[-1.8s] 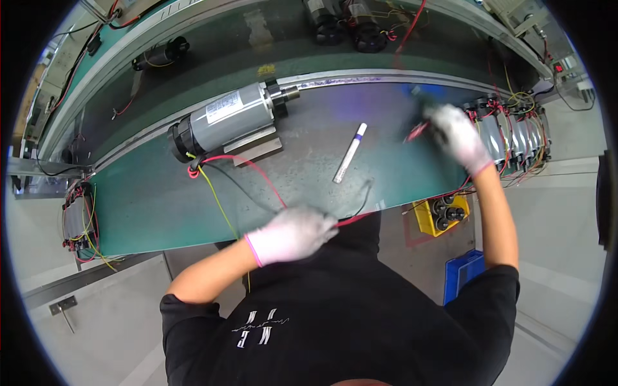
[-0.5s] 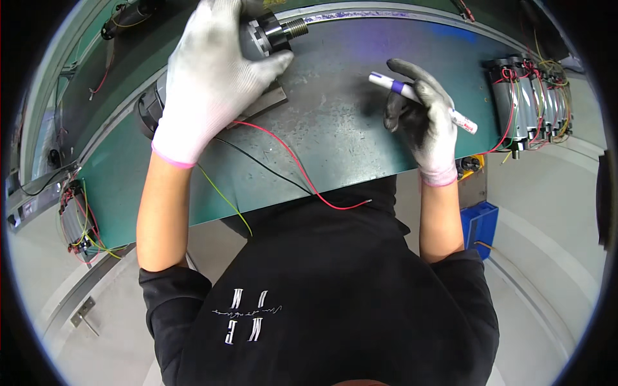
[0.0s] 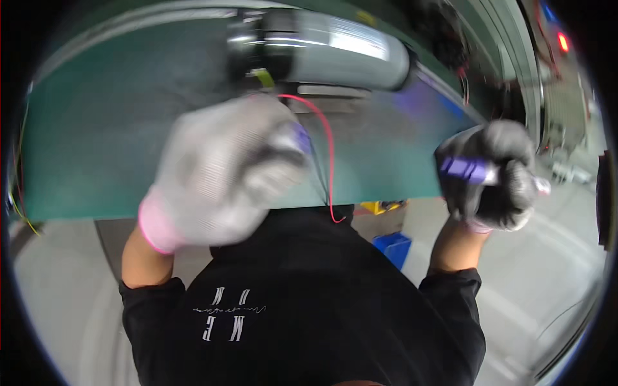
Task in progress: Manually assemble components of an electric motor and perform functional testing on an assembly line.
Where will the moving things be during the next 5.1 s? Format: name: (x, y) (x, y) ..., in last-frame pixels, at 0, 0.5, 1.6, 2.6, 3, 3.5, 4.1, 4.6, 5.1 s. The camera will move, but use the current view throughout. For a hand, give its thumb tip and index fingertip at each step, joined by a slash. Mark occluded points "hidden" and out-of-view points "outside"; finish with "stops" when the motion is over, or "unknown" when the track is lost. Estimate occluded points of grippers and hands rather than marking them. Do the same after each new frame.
grey electric motor with wires: (323, 52) (323, 52) (323, 52) (338, 56) (353, 63) (344, 63) (319, 179) (408, 29) (444, 15)
white marker pen with purple band: (494, 176) (140, 71) (109, 53) (410, 153) (412, 156) (414, 152) (413, 143) (398, 143) (398, 143)
white and purple marker cap: (292, 139) (223, 130) (227, 112) (400, 117) (400, 119) (402, 115) (410, 114) (421, 134) (421, 134)
left hand: (293, 166)/(293, 123) (208, 147)/(211, 126) (207, 134)/(209, 114) (367, 77)/(378, 37) (365, 80)/(391, 34) (360, 76)/(380, 24) (123, 94)/(317, 22) outside outside
right hand: (502, 169)/(456, 101) (197, 74)/(214, 49) (132, 71)/outside (401, 138)/(403, 126) (402, 141)/(404, 127) (405, 137)/(408, 123) (409, 137)/(415, 121) (448, 247)/(422, 202) (466, 134)/(461, 117)

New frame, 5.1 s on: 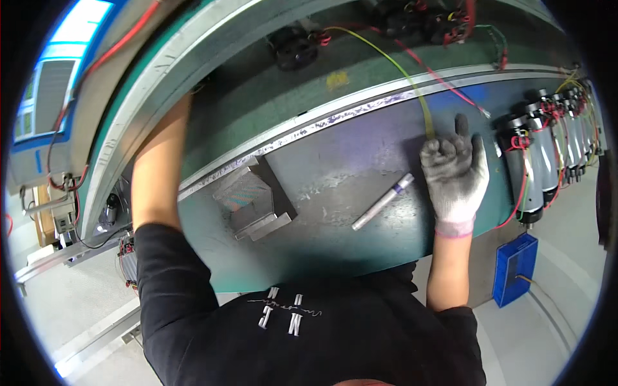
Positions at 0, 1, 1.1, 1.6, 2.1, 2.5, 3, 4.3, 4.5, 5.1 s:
grey electric motor with wires: (176, 138) (205, 115) (193, 120) (201, 137) outside (238, 275) (228, 207) stops
test lead with red and black alligator clips: (502, 60) (502, 60) (502, 60) (502, 60) (502, 60) (502, 60) (502, 60) (480, 60) (459, 44) (470, 230)
left hand: (216, 38)/(204, 19) (188, 135)/(167, 112) (164, 143)/(152, 131) (159, 156)/(167, 137) outside/(197, 385) (190, 277)/(195, 250) (205, 229)/(178, 212) (410, 315)/(407, 306) (396, 295)/(396, 284) (361, 283)/(368, 273)
right hand: (483, 135)/(460, 117) (205, 89)/(218, 67) (193, 87)/(206, 72) (213, 141)/(217, 88) (353, 341)/(357, 340) (279, 266)/(272, 218) (276, 224)/(271, 207) (493, 72)/(484, 54) (467, 48)/(456, 25) (454, 225)/(448, 224)

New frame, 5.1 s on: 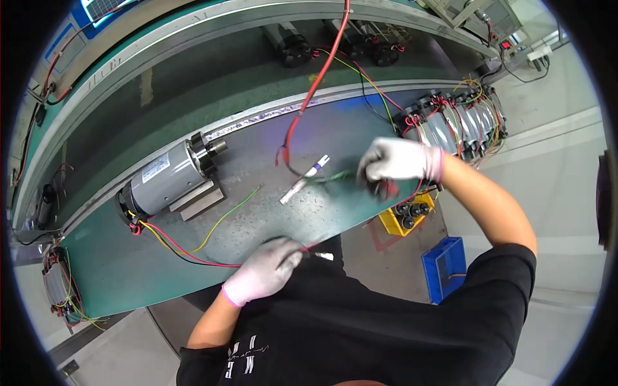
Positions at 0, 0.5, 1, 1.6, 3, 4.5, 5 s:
test lead with red and black alligator clips: (384, 187) (366, 211) (305, 225) (318, 243) (320, 225) (324, 192) (324, 192)
left hand: (296, 255)/(301, 247) (258, 233)/(268, 220) (259, 254)/(265, 238) (269, 257)/(270, 244) (283, 254)/(291, 247) (206, 147)/(197, 143) (173, 148)/(165, 150)
right hand: (370, 178)/(364, 185) (348, 232)/(337, 203) (311, 243)/(295, 211) (334, 253)/(312, 232) (336, 233)/(330, 219) unknown

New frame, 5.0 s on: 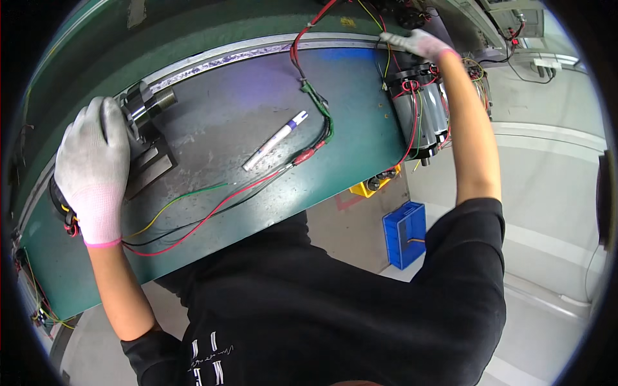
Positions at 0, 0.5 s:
right hand: (391, 45)/(411, 44) (379, 32)/(382, 38)

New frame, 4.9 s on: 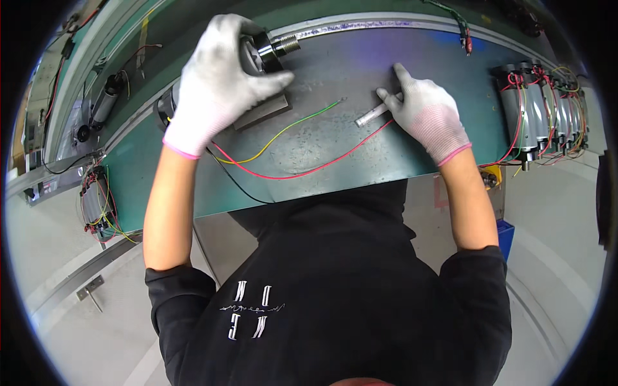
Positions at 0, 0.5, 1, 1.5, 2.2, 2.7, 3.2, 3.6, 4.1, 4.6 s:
grey electric motor with wires: (217, 82) (228, 82) (197, 93) (197, 93) (197, 93) (197, 93) (197, 93) (227, 76) (220, 74) (164, 138)
white marker pen with purple band: (379, 111) (473, 12) (95, 153) hidden hidden (100, 202) (147, 146) (444, 106) (440, 123) (442, 120)
white and purple marker cap: hidden hidden (202, 179) (203, 197) (190, 194) (158, 185) (233, 167) (404, 97) (409, 104) (422, 98)
left hand: (283, 68)/(257, 30) (293, 62)/(276, 23) (180, 199)/(179, 199) (193, 214)/(187, 208) (191, 207)/(186, 202) (174, 196)/(158, 184) (273, 180)/(247, 154) (287, 77)/(279, 15) (256, 81)/(245, 31) (109, 134)/(142, 89)
right hand: (390, 84)/(391, 62) (446, 31)/(433, 22) (121, 120)/(126, 98) (152, 145)/(153, 131) (156, 138)/(157, 125) (126, 206)/(124, 167) (266, 187)/(264, 145) (412, 116)/(417, 105) (421, 117)/(425, 104) (442, 116)/(440, 103)

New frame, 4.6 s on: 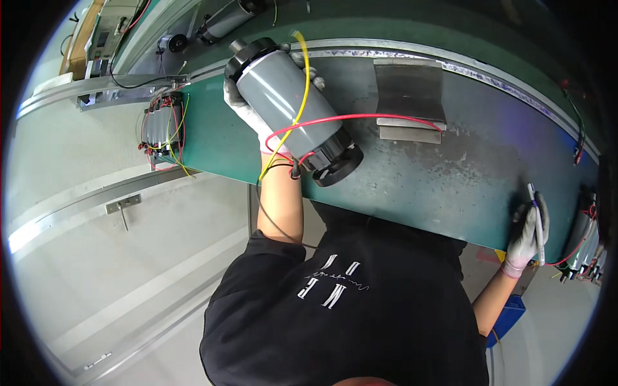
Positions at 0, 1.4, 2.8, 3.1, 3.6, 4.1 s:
grey electric motor with wires: (290, 109) outside stops
grey electric motor with wires: (168, 123) (163, 121) (368, 280) (394, 317) (397, 90) (405, 143)
white marker pen with purple band: (538, 227) (502, 158) stops
white and purple marker cap: (531, 191) (522, 146) stops
left hand: (220, 79)/(281, 45) (180, 116)/(164, 117) (255, 347)/(217, 302) (255, 380)/(225, 371) (322, 75)/(331, 55) (277, 158)/(302, 97)
right hand: (534, 208)/(537, 194) (550, 198)/(563, 184) (411, 338)/(473, 343) (417, 385)/outside (449, 79)/(465, 64) (455, 183)/(485, 119)

